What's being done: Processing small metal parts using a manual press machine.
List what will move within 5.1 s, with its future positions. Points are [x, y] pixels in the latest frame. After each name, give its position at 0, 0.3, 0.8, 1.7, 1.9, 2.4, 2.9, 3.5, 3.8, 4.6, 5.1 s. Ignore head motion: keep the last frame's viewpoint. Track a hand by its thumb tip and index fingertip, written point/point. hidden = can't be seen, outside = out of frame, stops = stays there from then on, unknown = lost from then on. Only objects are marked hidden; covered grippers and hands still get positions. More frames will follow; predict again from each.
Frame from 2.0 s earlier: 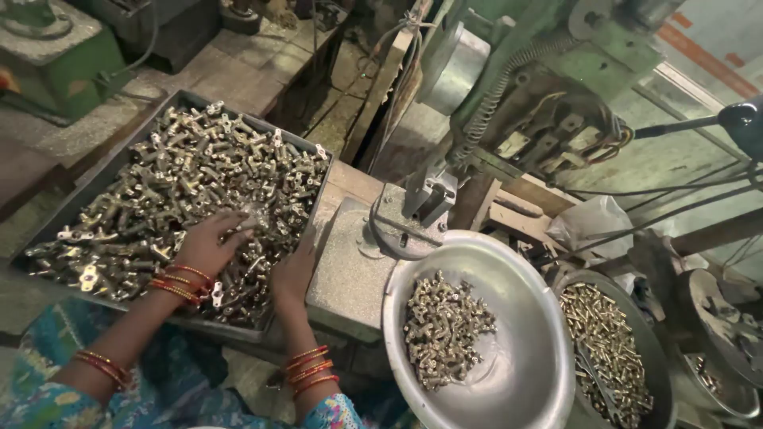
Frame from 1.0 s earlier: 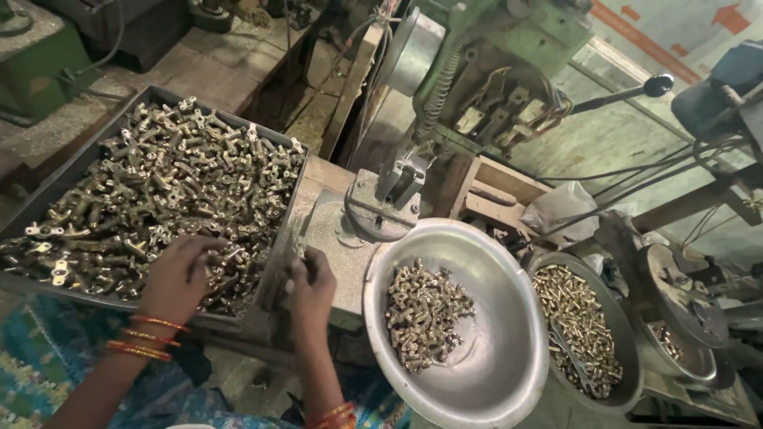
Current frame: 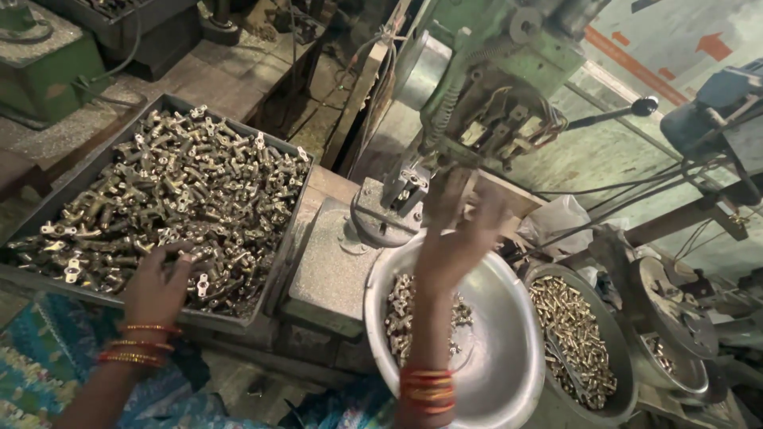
black press lever with ball knob: [606, 117] [587, 118] [499, 181] [610, 109] [610, 109] [514, 190] [524, 180] [606, 112] [606, 112] [500, 181] [601, 113]
small brass fitting: [191, 256] [199, 257] [211, 253] [420, 174] [418, 169] [412, 175] [412, 175] [461, 256] hidden hidden hidden
small brass fitting: hidden hidden hidden hidden hidden hidden [244, 203] [423, 179] stops
left hand: [186, 258]/[186, 250] [202, 260]/[203, 248] [204, 253]/[209, 243] [414, 200]/[414, 189] [403, 198]/[408, 185] [253, 232]/[254, 220] [252, 214]/[246, 204] [414, 200]/[417, 185] [388, 206]/[397, 180] [250, 238]/[251, 221] [252, 223]/[254, 212]
right hand: [459, 189]/[468, 181] [613, 64]/[615, 62] [485, 188]/[486, 187] [452, 224]/[485, 203] [603, 155]/[666, 156] [501, 205]/[501, 199] [470, 217]/[491, 202] [450, 243]/[474, 227] [635, 83]/[719, 46] [486, 189]/[499, 181] [440, 208]/[441, 184]

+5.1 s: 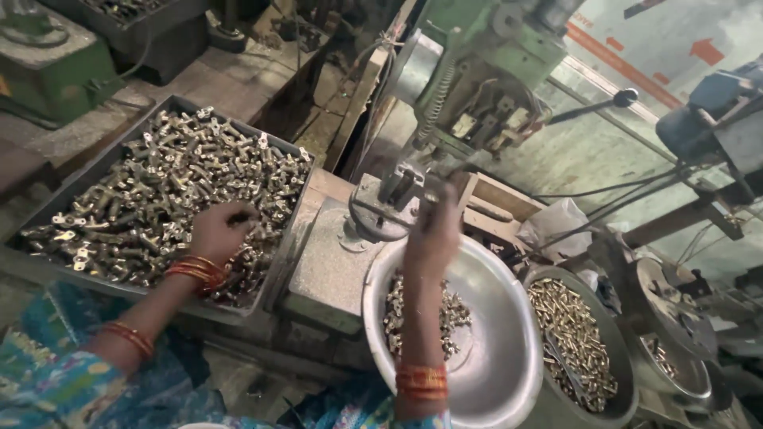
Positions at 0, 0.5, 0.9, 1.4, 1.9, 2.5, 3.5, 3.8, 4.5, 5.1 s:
black press lever with ball knob: [587, 110] [587, 110] [587, 110] [585, 119] [489, 173] [593, 107] [510, 179] [495, 166] [586, 103] [586, 103]
small brass fitting: [246, 219] [351, 225] [408, 172] [405, 174] [405, 174] [430, 193] hidden hidden hidden hidden
small brass fitting: hidden hidden hidden hidden [238, 215] [374, 186] [410, 173] [410, 173] [444, 229] hidden
small brass fitting: hidden hidden hidden hidden hidden hidden hidden hidden [382, 183] [410, 171]
left hand: [252, 223]/[254, 213] [309, 238]/[310, 210] [250, 212]/[254, 199] [233, 230]/[244, 218] [236, 219]/[245, 209] [369, 203]/[374, 176] [263, 237]/[277, 223] [266, 233]/[272, 227] [383, 187]/[381, 172] [407, 208]/[415, 174]
right hand: [433, 206]/[433, 182] [346, 228]/[349, 218] [394, 198]/[406, 179] [621, 95]/[605, 95] [472, 180]/[487, 174] [422, 197]/[437, 176] [495, 203]/[496, 196] [476, 176]/[497, 169] [436, 227]/[466, 209] [599, 109]/[619, 90]

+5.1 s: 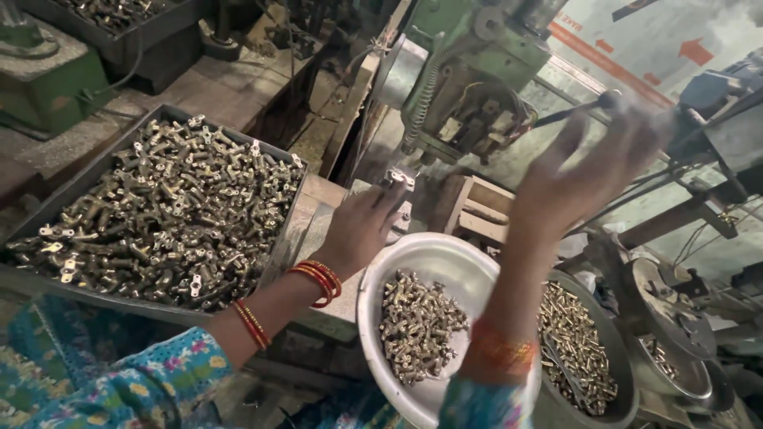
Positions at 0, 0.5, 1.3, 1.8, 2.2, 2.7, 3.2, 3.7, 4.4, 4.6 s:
black press lever with ball knob: [570, 111] [558, 113] [489, 182] [573, 109] [573, 109] [517, 178] [489, 181] [574, 102] [568, 104] [566, 113]
small brass fitting: [399, 179] [398, 176] [398, 176] [418, 203] hidden hidden hidden hidden hidden hidden
small brass fitting: hidden hidden hidden [362, 189] [395, 178] [400, 177] [400, 177] [437, 221] hidden hidden
small brass fitting: hidden hidden hidden hidden hidden hidden [231, 245] [394, 174] [404, 176] [404, 174]
left hand: [397, 216]/[404, 182] [394, 235]/[398, 186] [260, 234]/[266, 230] [360, 203]/[360, 182] [391, 207]/[389, 192] [228, 242]/[240, 235] [233, 250]/[231, 238] [389, 201]/[391, 187] [399, 215]/[403, 187] [398, 224]/[401, 186]
right hand: [583, 115]/[602, 96] [586, 56]/[579, 63] [473, 198]/[482, 192] [411, 215]/[429, 192] [479, 208]/[492, 192] [521, 193]/[519, 205] [470, 193]/[479, 188] [427, 223]/[443, 204] [603, 43]/[593, 43] [609, 55]/[597, 61]

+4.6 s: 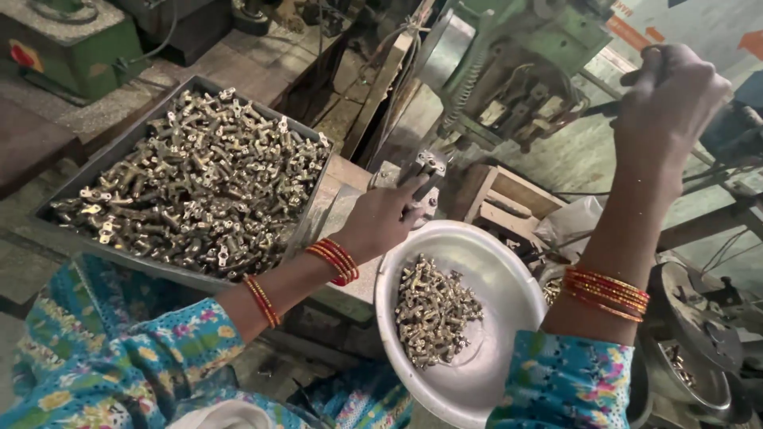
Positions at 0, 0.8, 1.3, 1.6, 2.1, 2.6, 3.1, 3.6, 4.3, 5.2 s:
black press lever with ball knob: [606, 108] [519, 170] [616, 104] [616, 104] [616, 104] [599, 128] [512, 166] [610, 111] [610, 111] [560, 157]
small brass fitting: hidden hidden [296, 218] [360, 228] [420, 166] [422, 168] [422, 168] [422, 171] hidden hidden
small brass fitting: hidden hidden hidden hidden hidden hidden hidden [277, 211] [410, 192] [421, 167]
left hand: [420, 213]/[427, 175] [254, 245]/[270, 240] [295, 219]/[302, 211] [344, 224]/[352, 221] [281, 190]/[291, 184] [242, 220]/[249, 216] [251, 244]/[254, 222] [282, 219]/[279, 211] [355, 222]/[367, 212] [251, 243]/[261, 235]
right hand: [658, 50]/[644, 56] [507, 174]/[532, 168] [423, 189]/[440, 173] [360, 237]/[375, 218] [407, 196]/[414, 176] [624, 93]/[627, 107] [496, 174]/[513, 167] [416, 188]/[427, 168] [391, 199]/[401, 192] [575, 152]/[571, 174]

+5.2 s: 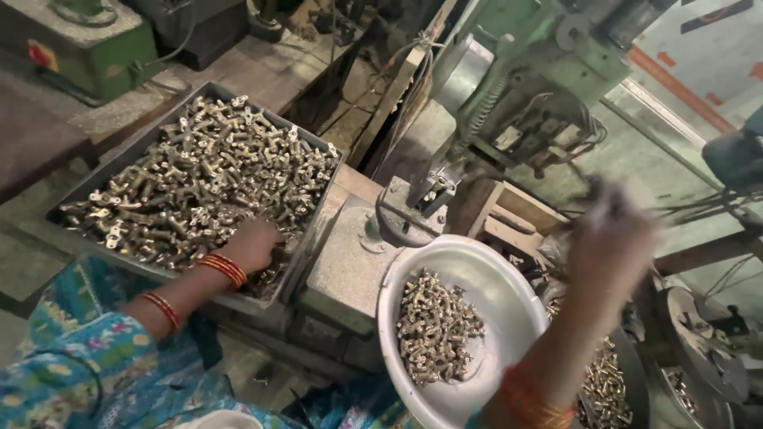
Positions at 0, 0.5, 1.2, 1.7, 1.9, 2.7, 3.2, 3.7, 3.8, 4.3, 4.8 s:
black press lever with ball knob: [587, 181] [533, 197] [644, 132] [644, 132] [636, 147] [644, 137] [649, 132] [649, 132] [649, 132] [617, 165] [541, 191]
small brass fitting: hidden [263, 203] [420, 202] [449, 181] [449, 181] [449, 181] hidden hidden hidden hidden hidden
small brass fitting: hidden hidden hidden hidden hidden [299, 216] [365, 213] [452, 182] stops
left hand: [264, 249]/[274, 242] [268, 208]/[260, 212] [418, 213]/[422, 197] [397, 202]/[402, 185] [304, 186]/[305, 175] [296, 210]/[300, 206] [364, 213]/[366, 210] [310, 181]/[313, 171] [280, 173]/[277, 161] [255, 225]/[265, 221] [264, 224]/[271, 219]
right hand: [602, 177]/[596, 198] [518, 205]/[543, 198] [474, 266]/[504, 248] [664, 131]/[725, 106] [687, 95]/[664, 110] [461, 220]/[487, 201] [391, 251]/[407, 220] [429, 201]/[446, 190] [441, 204]/[450, 193] [644, 132]/[640, 160] [519, 198]/[544, 193]

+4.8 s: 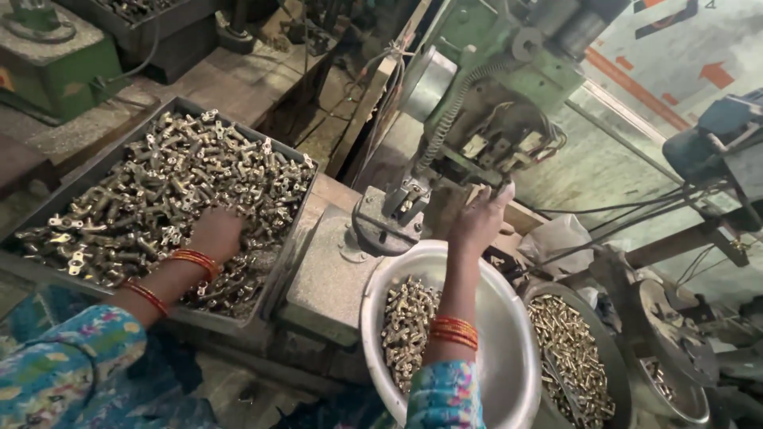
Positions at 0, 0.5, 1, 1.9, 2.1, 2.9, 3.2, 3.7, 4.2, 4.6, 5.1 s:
black press lever with ball knob: [504, 185] [594, 125] [594, 125] [503, 198] [500, 182] [601, 124] [601, 124] [601, 124] [533, 182] [498, 179] [605, 128]
small brass fitting: hidden [265, 215] [407, 181] [411, 188] [411, 188] hidden hidden hidden hidden hidden hidden
small brass fitting: hidden hidden hidden hidden hidden [295, 221] [385, 222] [409, 183] [409, 183] [409, 183] [417, 193]
small brass fitting: hidden hidden hidden hidden hidden hidden hidden hidden hidden [245, 214] [375, 199]
left hand: [234, 235]/[240, 230] [264, 220]/[260, 214] [400, 209]/[407, 194] [220, 236]/[223, 221] [223, 231]/[229, 224] [301, 225]/[305, 221] [317, 205]/[328, 196] [203, 173]/[206, 169] [223, 233]/[242, 224] [249, 226]/[242, 220] [376, 208]/[382, 192]
right hand: [486, 192]/[509, 186] [404, 204]/[421, 178] [435, 270]/[457, 251] [490, 215]/[494, 213] [482, 192]/[501, 187] [389, 266]/[407, 227] [372, 229]/[381, 217] [435, 211]/[452, 186] [540, 199]/[551, 192] [476, 190]/[496, 185] [413, 204]/[430, 182]

